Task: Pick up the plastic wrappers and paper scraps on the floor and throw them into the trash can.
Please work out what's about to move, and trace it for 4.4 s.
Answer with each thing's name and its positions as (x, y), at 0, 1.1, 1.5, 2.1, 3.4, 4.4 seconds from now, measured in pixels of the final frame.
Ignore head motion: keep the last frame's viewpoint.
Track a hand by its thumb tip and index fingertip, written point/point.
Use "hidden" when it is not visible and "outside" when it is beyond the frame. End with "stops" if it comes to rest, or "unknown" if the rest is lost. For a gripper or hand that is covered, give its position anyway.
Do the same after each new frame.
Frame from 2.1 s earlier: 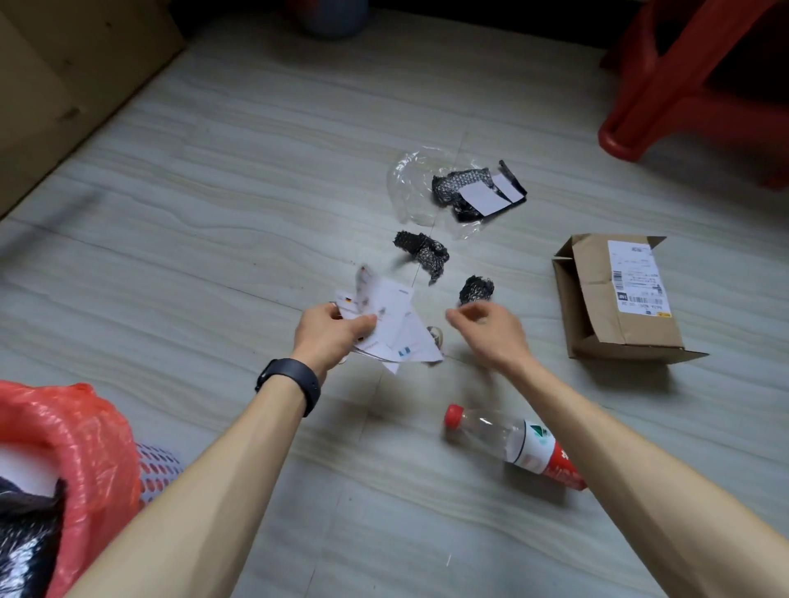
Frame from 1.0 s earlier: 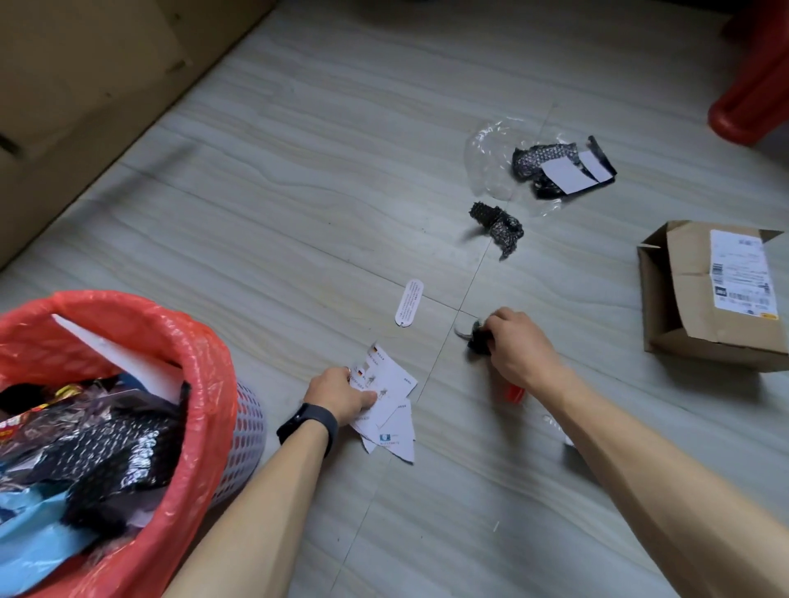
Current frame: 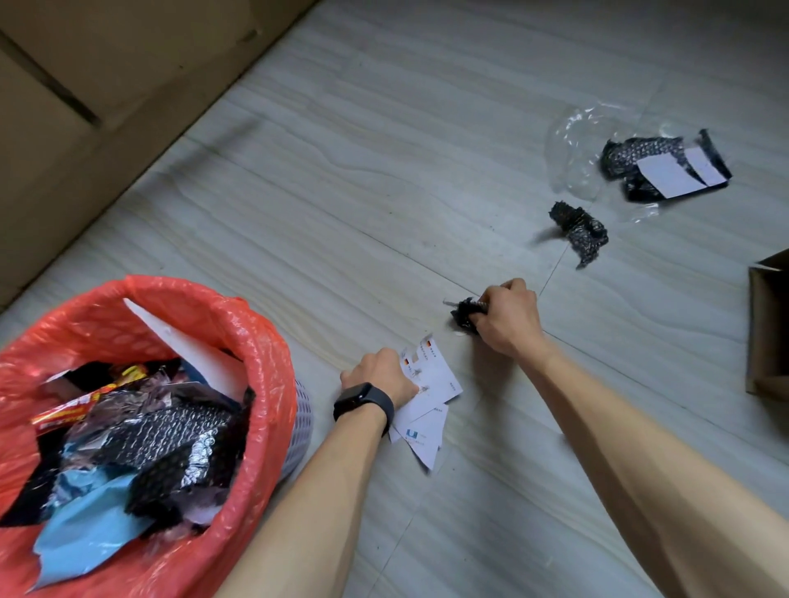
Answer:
bunch of white printed paper scraps: (424, 399) (364, 273) outside outside hidden hidden
small crumpled black wrapper: (469, 314) (492, 257) (80, 396) (55, 494) hidden hidden
white oblong paper tag: (454, 305) (372, 255) outside hidden hidden hidden
torn black bubble wrap scrap: (581, 231) (581, 231) (581, 231) (581, 231) (581, 231) (590, 255)
left hand: (409, 381)/(398, 372) (334, 254)/(319, 289) outside outside (667, 263)/(652, 240) (567, 250)/(583, 235)
right hand: (477, 312)/(484, 305) (483, 263)/(497, 261) (128, 378)/(130, 361) (123, 532)/(116, 452) outside (645, 186)/(669, 157)

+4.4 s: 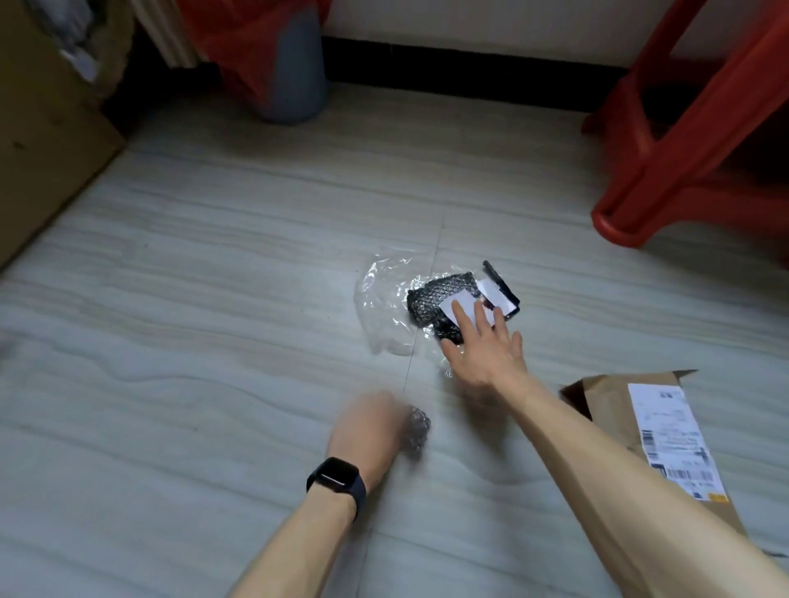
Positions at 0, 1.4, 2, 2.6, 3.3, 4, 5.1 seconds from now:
clear plastic film: (390, 302) outside outside outside (376, 566) outside outside
large black bubble mailer piece: (451, 303) (455, 554) (463, 575) (468, 594) (482, 542) (423, 489) outside
blank white paper pieces: (470, 306) (470, 530) (471, 543) (468, 563) (557, 557) (542, 561) outside
left hand: (393, 429)/(406, 402) (432, 529)/(402, 489) (445, 537)/(417, 507) (448, 546)/(429, 534) outside/(438, 507) (399, 535)/(403, 517) unknown
right hand: (445, 341)/(458, 304) (516, 540)/(496, 506) (501, 520)/(501, 513) (492, 558)/(493, 554) (582, 565)/(574, 549) (567, 573)/(557, 563) outside

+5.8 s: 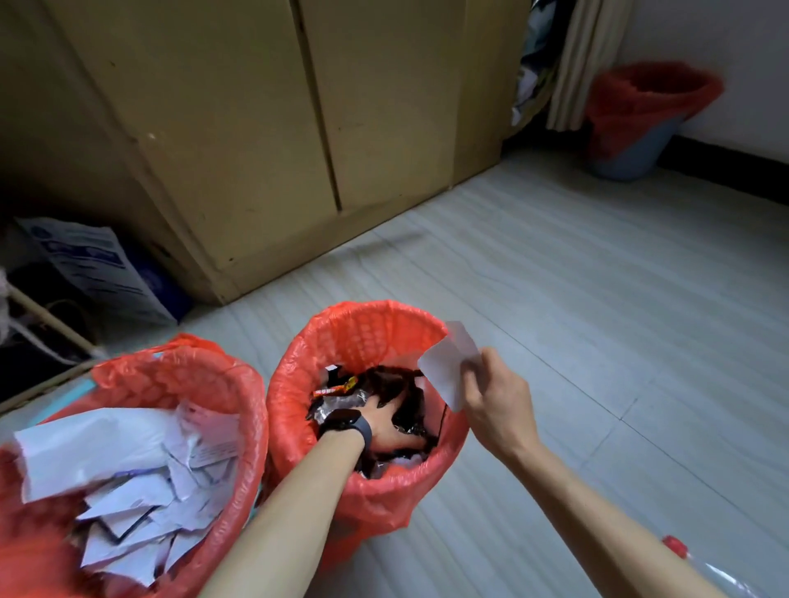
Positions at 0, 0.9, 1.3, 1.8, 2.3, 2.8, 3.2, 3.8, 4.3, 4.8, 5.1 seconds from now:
clear plastic film: (341, 404) (370, 428) stops
large black bubble mailer piece: (397, 395) (412, 382) stops
blank white paper pieces: (449, 364) (348, 362) (170, 409) hidden hidden hidden hidden hidden hidden hidden hidden
small brown cardboard box: outside outside outside outside outside outside outside outside (660, 441) (608, 385) (568, 328)
plastic bottle with red cap and label: (721, 580) (721, 580) (721, 580) (721, 580) (721, 580) outside outside outside outside outside hidden
left hand: (428, 443)/(403, 387) (351, 340)/(339, 342) (164, 388)/(160, 382) (246, 345)/(243, 343) (605, 501)/(609, 481) outside/(647, 573) (653, 550)/(646, 512) (646, 572)/(649, 515) (688, 433)/(600, 359) (580, 367)/(559, 351) (536, 311)/(490, 290)
right hand: (470, 367)/(479, 379) (364, 385)/(370, 371) (263, 459)/(278, 411) (327, 491)/(327, 443) (684, 560)/(690, 521) outside outside outside (757, 466)/(743, 485) (746, 389)/(696, 399) (623, 364)/(642, 346)

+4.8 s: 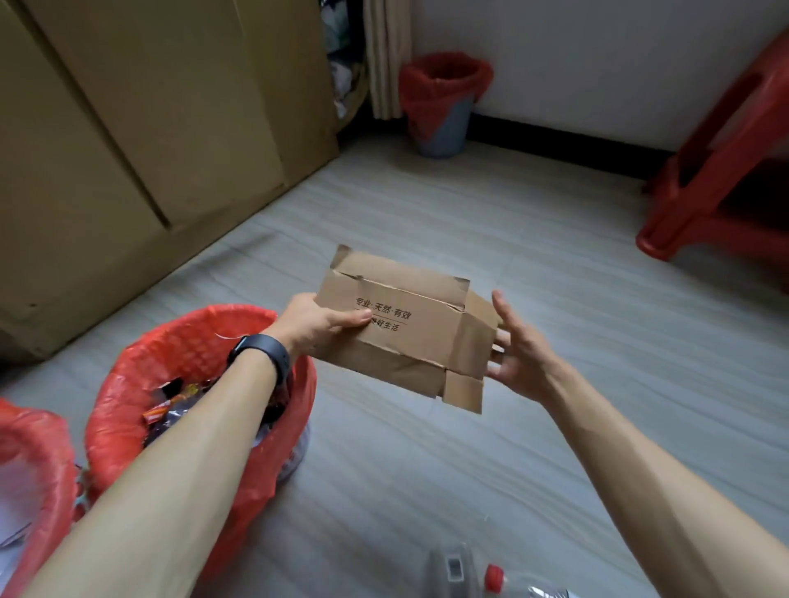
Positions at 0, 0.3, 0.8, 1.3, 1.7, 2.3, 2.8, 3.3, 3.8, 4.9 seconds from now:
small brown cardboard box: (407, 327) (352, 288) (99, 303) outside outside outside outside stops
red plastic bin liner: (31, 493) (31, 493) (31, 493) (31, 493) (31, 493) outside outside outside outside outside
left hand: (372, 318)/(359, 309) (307, 279)/(280, 271) (7, 306)/outside outside outside outside outside outside outside outside
right hand: (483, 301)/(465, 319) (393, 306)/(417, 288) (145, 297)/(209, 275) outside/(70, 420) outside/(39, 436) outside/(46, 435) (33, 474)/(42, 431) outside outside outside/(5, 406)

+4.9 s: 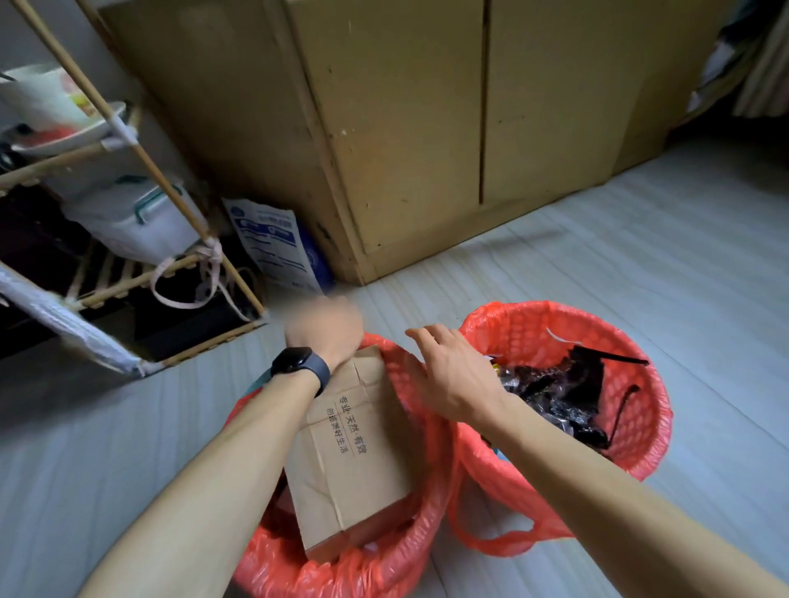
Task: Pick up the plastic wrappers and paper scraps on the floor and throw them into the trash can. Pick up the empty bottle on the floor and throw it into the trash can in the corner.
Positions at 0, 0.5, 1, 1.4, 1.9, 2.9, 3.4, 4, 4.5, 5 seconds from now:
left hand: (348, 307)/(344, 315) (717, 426)/(715, 408) outside outside outside unknown
right hand: (403, 353)/(409, 334) (764, 474)/(755, 441) outside outside outside unknown

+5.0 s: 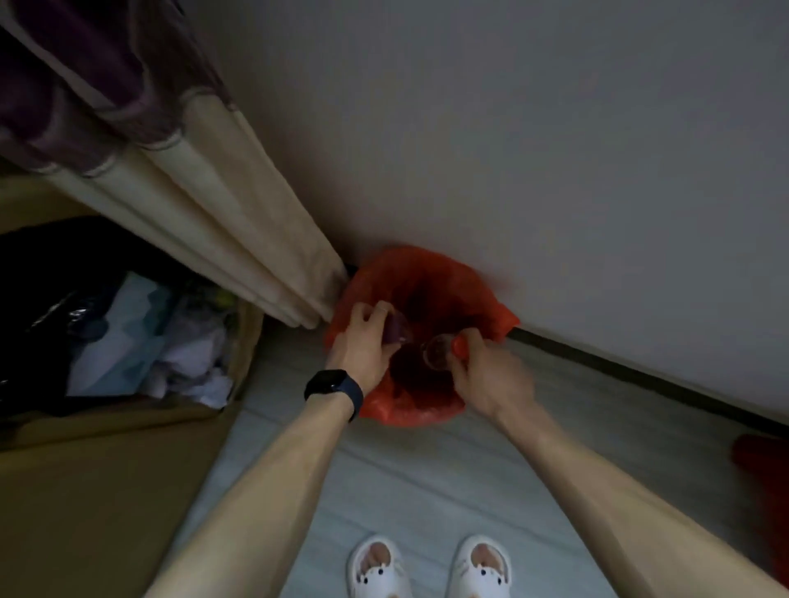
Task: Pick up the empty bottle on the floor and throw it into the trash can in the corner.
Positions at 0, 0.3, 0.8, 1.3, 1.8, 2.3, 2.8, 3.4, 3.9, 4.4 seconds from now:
plastic bottle with red cap and label: (443, 351) (435, 330) (434, 324) stops
plastic bottle with purple cap and label: (396, 329) (406, 319) (406, 307) stops
left hand: (399, 342)/(390, 311) (396, 321)/(404, 289) (389, 355)/(391, 320) unknown
right hand: (451, 351)/(463, 339) (444, 329)/(452, 307) (453, 385)/(449, 363) unknown

